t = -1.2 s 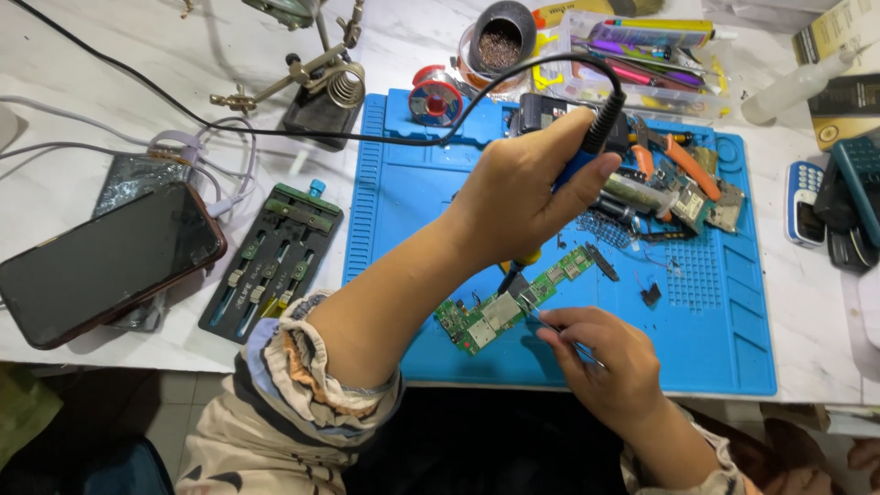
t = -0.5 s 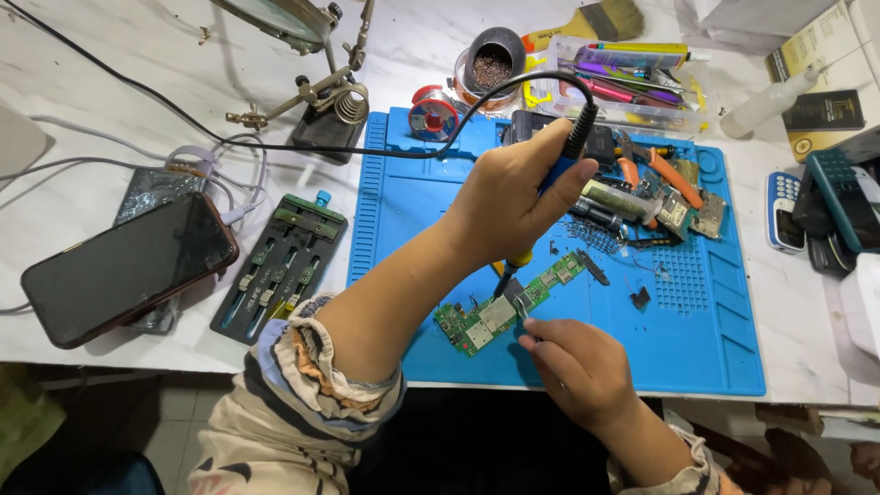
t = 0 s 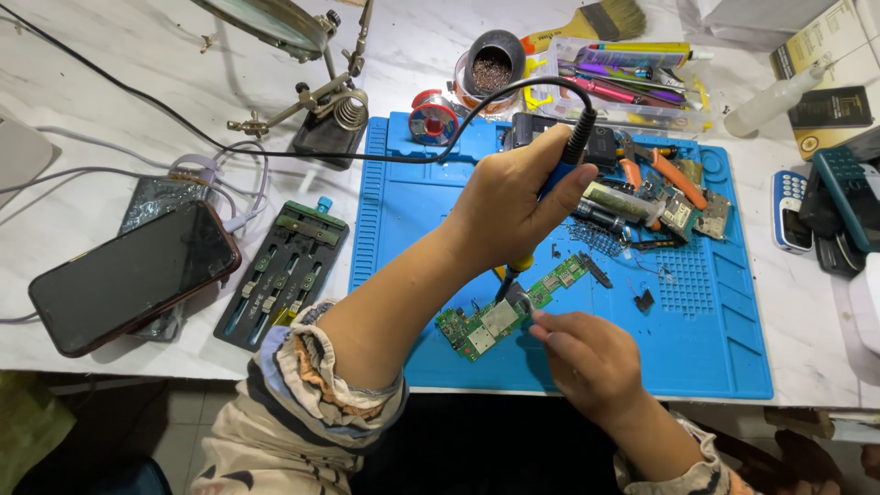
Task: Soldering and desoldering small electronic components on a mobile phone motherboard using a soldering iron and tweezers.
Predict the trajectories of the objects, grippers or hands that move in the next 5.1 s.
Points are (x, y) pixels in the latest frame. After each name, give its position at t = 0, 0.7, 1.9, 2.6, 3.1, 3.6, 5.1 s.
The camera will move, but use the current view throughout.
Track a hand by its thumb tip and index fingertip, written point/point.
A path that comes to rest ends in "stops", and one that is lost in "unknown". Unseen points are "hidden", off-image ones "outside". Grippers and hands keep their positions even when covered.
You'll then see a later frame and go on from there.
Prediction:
metal tweezers: (547, 337) (557, 343) (548, 332) (547, 336) (570, 323) (559, 339) (551, 349)
right hand: (532, 336)/(547, 332) (538, 344)/(554, 346) (525, 337)/(536, 338) (535, 343)/(552, 341) (548, 322)/(564, 325) (540, 343)/(554, 339) (536, 342)/(544, 344)

